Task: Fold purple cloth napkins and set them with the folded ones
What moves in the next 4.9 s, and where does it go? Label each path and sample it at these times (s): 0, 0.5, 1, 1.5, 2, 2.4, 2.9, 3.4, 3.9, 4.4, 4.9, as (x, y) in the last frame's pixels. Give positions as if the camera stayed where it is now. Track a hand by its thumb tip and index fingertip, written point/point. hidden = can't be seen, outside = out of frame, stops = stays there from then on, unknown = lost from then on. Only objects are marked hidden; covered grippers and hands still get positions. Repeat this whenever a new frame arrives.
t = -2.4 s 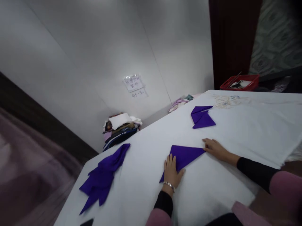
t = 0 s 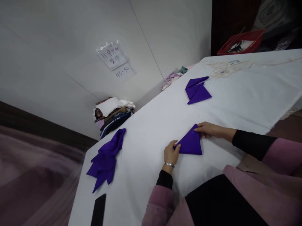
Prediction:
left hand: (179, 145)/(178, 141) (176, 144)/(175, 140) (173, 147)/(173, 142) (170, 149)/(171, 145) (185, 147)/(185, 141) (201, 150)/(199, 140) (201, 151)/(200, 141) (204, 151)/(199, 142) (204, 151)/(201, 142) (173, 152)/(172, 148) (174, 153)/(174, 146)
right hand: (193, 130)/(197, 132) (194, 128)/(194, 125) (195, 127)/(192, 123) (195, 127)/(191, 122) (195, 127)/(193, 123) (193, 127)/(198, 130) (193, 128)/(199, 129) (195, 127)/(197, 128) (189, 135)/(185, 129) stops

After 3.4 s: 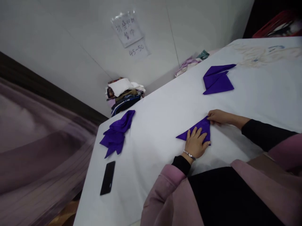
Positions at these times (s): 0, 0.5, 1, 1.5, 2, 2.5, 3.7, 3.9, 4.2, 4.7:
left hand: (210, 142)/(207, 133) (211, 143)/(209, 133) (178, 139)/(178, 135) (179, 139)/(180, 133) (180, 142)/(181, 140) (176, 142)/(181, 140) (180, 139)/(181, 140) (178, 139)/(180, 141) (198, 135)/(194, 127) (210, 138)/(203, 126)
right hand: (205, 119)/(208, 120) (199, 125)/(194, 119) (196, 128)/(193, 119) (197, 127)/(192, 118) (198, 130)/(192, 120) (198, 124)/(194, 118) (197, 125)/(194, 118) (197, 126)/(193, 118) (197, 125)/(192, 118) (212, 110)/(211, 108)

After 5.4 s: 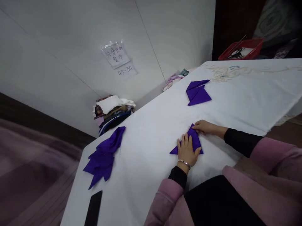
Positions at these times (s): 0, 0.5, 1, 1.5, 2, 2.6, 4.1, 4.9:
left hand: (201, 148)/(192, 135) (198, 146)/(196, 132) (205, 145)/(196, 133) (205, 145)/(197, 133) (206, 144)/(197, 132) (206, 145)/(198, 132) (200, 149)/(190, 136) (173, 155)/(172, 148)
right hand: (190, 127)/(197, 131) (192, 128)/(197, 132) (193, 127)/(198, 130) (190, 127)/(197, 129) (192, 127)/(196, 130) (194, 127)/(193, 126) (186, 140)/(180, 131) (188, 142)/(181, 134)

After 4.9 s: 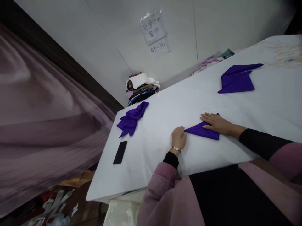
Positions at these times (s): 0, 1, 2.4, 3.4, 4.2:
purple cloth napkin: (204, 130) (207, 129) (207, 126) (206, 127) (198, 124)
left hand: (186, 133)/(186, 128) (204, 128)/(201, 120) (218, 133)/(207, 121) (204, 137)/(211, 127) (193, 121)/(191, 119)
right hand: (204, 127)/(199, 119) (203, 127)/(198, 118) (210, 116)/(218, 121) (220, 126)/(210, 123) (208, 122)/(208, 121)

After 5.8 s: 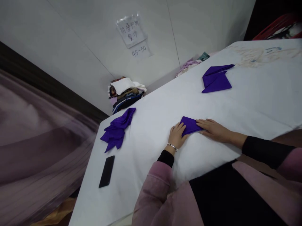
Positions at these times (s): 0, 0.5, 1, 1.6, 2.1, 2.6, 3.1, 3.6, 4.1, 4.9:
left hand: (188, 134)/(186, 125) (185, 134)/(185, 129) (186, 134)/(188, 128) (187, 133)/(190, 129) (186, 133)/(189, 131) (190, 133)/(193, 129) (187, 133)/(190, 130) (174, 140)/(174, 136) (171, 138)/(173, 137) (188, 131)/(191, 130)

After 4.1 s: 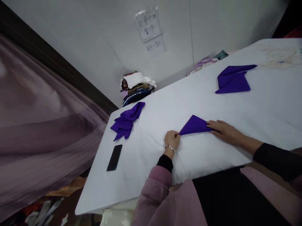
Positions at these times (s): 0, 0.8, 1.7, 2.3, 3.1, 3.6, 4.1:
left hand: (177, 135)/(179, 135) (196, 130)/(200, 129) (201, 129)/(201, 130) (202, 131)/(201, 130) (203, 130)/(205, 130) (201, 130)/(203, 131) (197, 127)/(201, 121)
right hand: (211, 131)/(204, 127) (210, 130)/(205, 127) (211, 128)/(204, 126) (215, 129)/(212, 128) (215, 129)/(211, 128) (215, 128)/(210, 128) (210, 129)/(204, 124)

